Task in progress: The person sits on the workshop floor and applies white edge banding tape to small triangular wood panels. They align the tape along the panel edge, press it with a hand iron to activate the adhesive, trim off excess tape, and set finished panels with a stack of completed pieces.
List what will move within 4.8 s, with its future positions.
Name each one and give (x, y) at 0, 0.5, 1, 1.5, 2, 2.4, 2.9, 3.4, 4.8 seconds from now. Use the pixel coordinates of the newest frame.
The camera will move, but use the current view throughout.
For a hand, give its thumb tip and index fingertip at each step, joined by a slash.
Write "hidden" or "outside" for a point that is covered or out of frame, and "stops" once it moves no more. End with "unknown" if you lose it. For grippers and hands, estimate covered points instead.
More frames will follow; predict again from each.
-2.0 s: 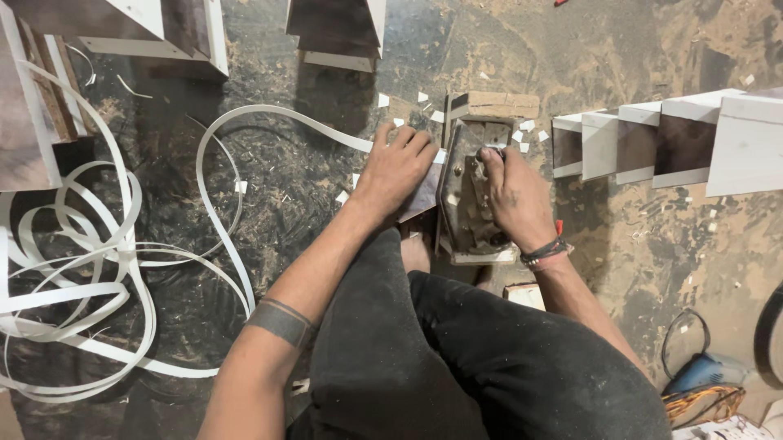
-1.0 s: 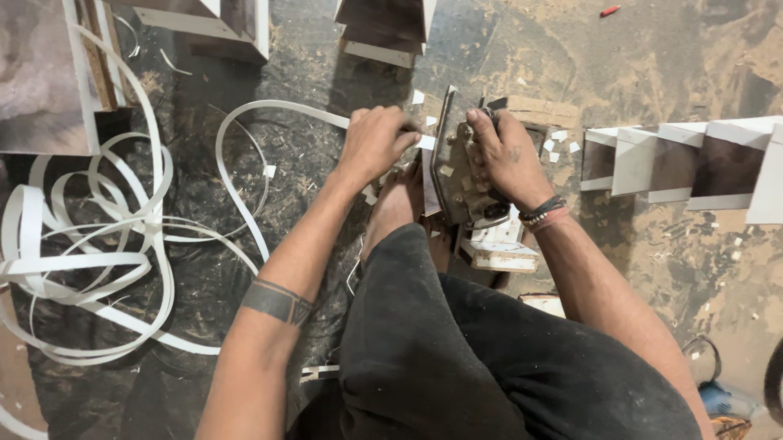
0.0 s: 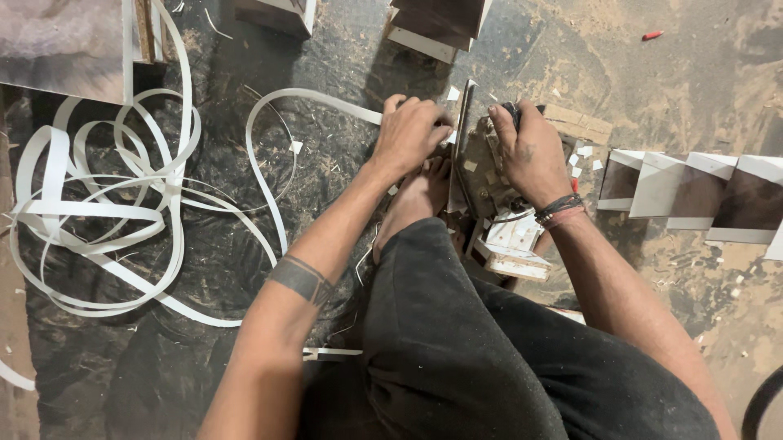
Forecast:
old clothes iron with black handle: (487, 156) (488, 154) (495, 155) (505, 158) (615, 237) (598, 327) (611, 331) stops
left hand: (448, 133)/(449, 123) (392, 149)/(408, 130) (441, 125)/(447, 118) (440, 126)/(445, 119) (483, 154)/(492, 134) (484, 151)/(499, 134) (505, 164)/(517, 152) (473, 156)/(478, 139) (466, 145)/(469, 141)
right hand: (496, 109)/(511, 120) (497, 105)/(512, 120) (509, 126)/(506, 137) (513, 131)/(509, 132) (632, 231)/(631, 232) (618, 308)/(613, 311) (538, 199)/(555, 176) (528, 175)/(536, 162) (507, 117)/(492, 142)

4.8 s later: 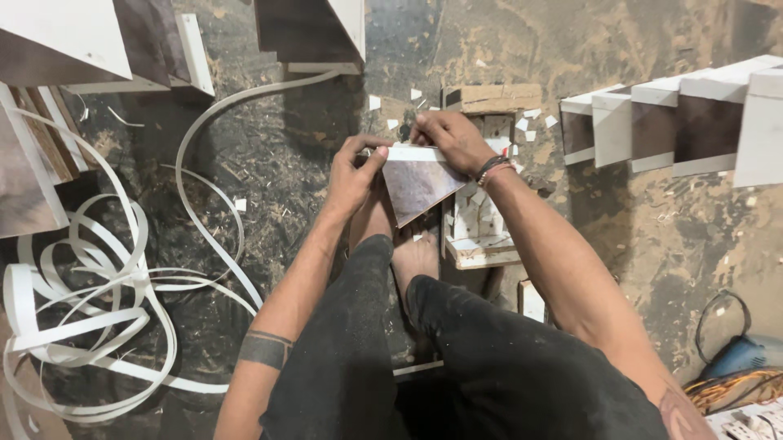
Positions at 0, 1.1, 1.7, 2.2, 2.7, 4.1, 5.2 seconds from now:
small tapered laminated wood box: (421, 181) (423, 180) (406, 188) (421, 177) (418, 176) (418, 176) (422, 170)
left hand: (384, 151)/(388, 145) (383, 149)/(387, 143) (375, 148)/(379, 143) (380, 142)/(385, 140) (307, 183)/(301, 167) (417, 223)/(429, 201) (432, 211)/(435, 196)
right hand: (412, 113)/(410, 139) (479, 149)/(488, 162) (370, 117)/(389, 122) (427, 106)/(424, 98) (507, 146)/(506, 159) (464, 193)/(460, 186) (464, 172)/(473, 160)

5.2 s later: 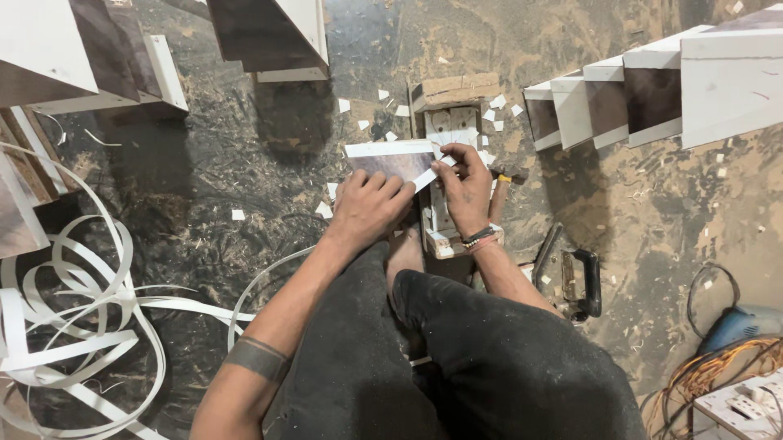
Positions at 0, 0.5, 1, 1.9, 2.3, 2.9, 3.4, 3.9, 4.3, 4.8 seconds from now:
old clothes iron with black handle: (565, 275) (565, 275) (565, 275) (460, 200) (442, 182) (393, 191) (380, 193) (372, 195) stops
small tapered laminated wood box: (391, 164) (390, 165) (390, 165) (386, 162) (381, 163) (378, 156) stops
left hand: (406, 204)/(407, 188) (410, 201)/(404, 193) (408, 198)/(401, 192) (409, 198)/(402, 191) (405, 203)/(397, 195) (378, 225)/(362, 212) (366, 225)/(364, 223) stops
right hand: (436, 165)/(443, 152) (443, 164)/(449, 149) (593, 232)/(601, 228) (459, 186)/(484, 181) (442, 193)/(463, 173) (388, 199)/(413, 178) (370, 202)/(398, 182) (365, 201)/(391, 183) (360, 201)/(388, 183) (359, 199)/(391, 185)

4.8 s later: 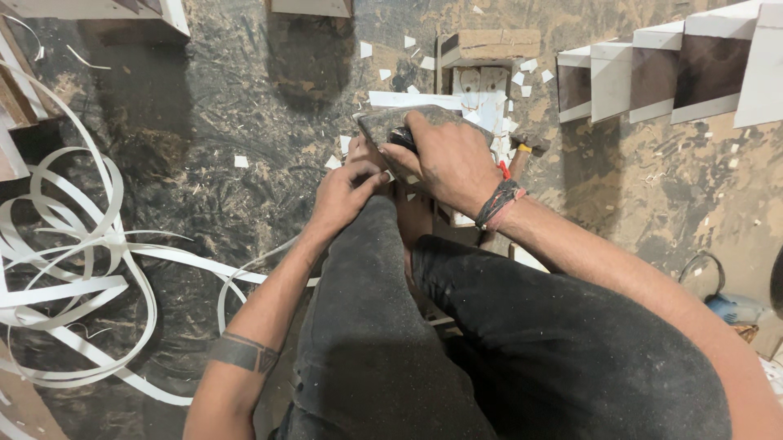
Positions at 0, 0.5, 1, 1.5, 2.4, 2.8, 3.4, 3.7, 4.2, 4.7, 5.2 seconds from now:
old clothes iron with black handle: (411, 142) (414, 141) (412, 139) (411, 141) (563, 185) (567, 247) (575, 247) stops
small tapered laminated wood box: (407, 105) (407, 105) (407, 105) (407, 105) (415, 126) (414, 126) (415, 126) (414, 126) (415, 127) (442, 120) (404, 130)
left hand: (383, 179)/(380, 177) (382, 179)/(380, 177) (375, 184)/(374, 175) (378, 191)/(373, 184) (399, 183)/(393, 162) (397, 183)/(393, 167) (402, 184)/(394, 162) (400, 182)/(393, 167) (400, 184)/(391, 160) (394, 179)/(391, 170) (395, 179)/(389, 172)
right hand: (386, 149)/(421, 138) (386, 147)/(421, 137) (384, 146)/(417, 134) (385, 148)/(420, 134) (575, 171)/(589, 174) (578, 230)/(587, 237) (459, 143)/(453, 128) (457, 143)/(455, 128) (457, 141)/(455, 129) (373, 140)/(355, 107) (408, 90)/(416, 58)

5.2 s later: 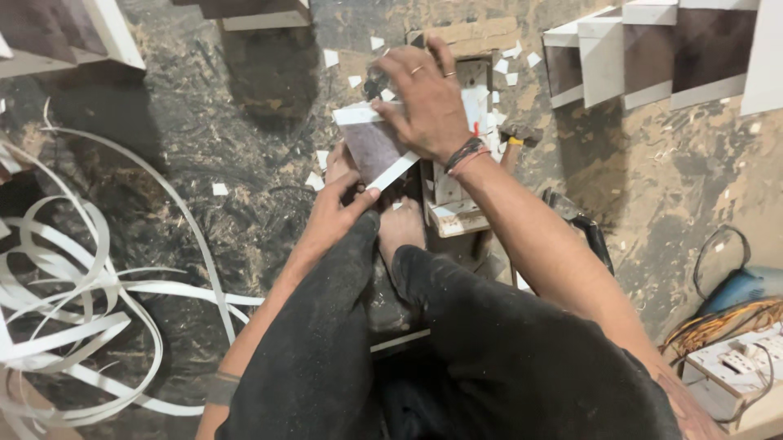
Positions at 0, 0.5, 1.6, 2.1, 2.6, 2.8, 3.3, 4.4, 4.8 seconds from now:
small tapered laminated wood box: (377, 143) (408, 125) (384, 141) (383, 137) (377, 130) (379, 135) (395, 150) (395, 153) (408, 187)
left hand: (374, 194)/(370, 185) (371, 195)/(371, 187) (369, 187)/(368, 181) (368, 186)/(366, 179) (362, 178)/(358, 177) (371, 189)/(365, 169) (361, 152)/(361, 137) (349, 181)/(356, 168) (344, 176)/(365, 179)
right hand: (374, 102)/(380, 64) (312, 180)/(293, 124) (440, 124)/(442, 123) (443, 122)/(445, 116) (466, 107)/(480, 94) (468, 130)/(467, 109) (448, 135)/(448, 129) (437, 208)/(472, 154) (447, 206)/(471, 132)

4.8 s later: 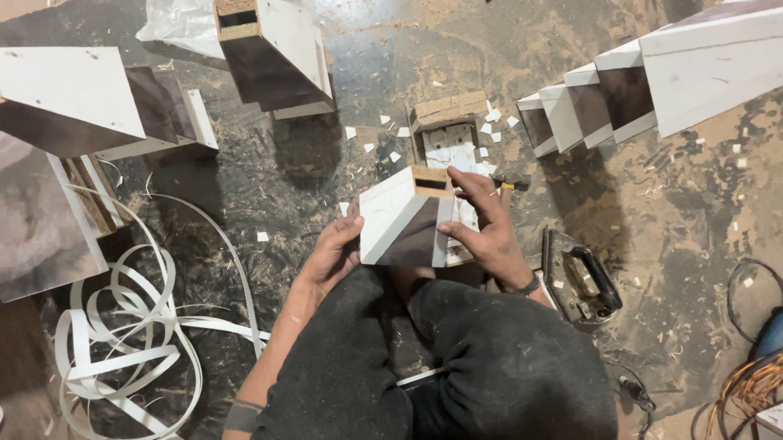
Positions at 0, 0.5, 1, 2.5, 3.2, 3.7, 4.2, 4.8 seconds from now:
small tapered laminated wood box: (406, 218) (407, 223) (407, 221) (381, 184) (388, 156) (435, 212) (453, 217) (404, 56)
left hand: (359, 218)/(377, 222) (363, 218)/(380, 206) (374, 224)/(385, 209) (375, 223)/(378, 203) (337, 194)/(360, 164) (353, 166)/(386, 161) (279, 244)/(363, 51) (354, 53)/(356, 29)
right hand: (437, 230)/(450, 170) (440, 240)/(462, 167) (447, 226)/(459, 187) (416, 241)/(417, 232) (458, 192)/(474, 158) (465, 309)/(561, 159) (522, 329)/(676, 41) (477, 44)/(446, 0)

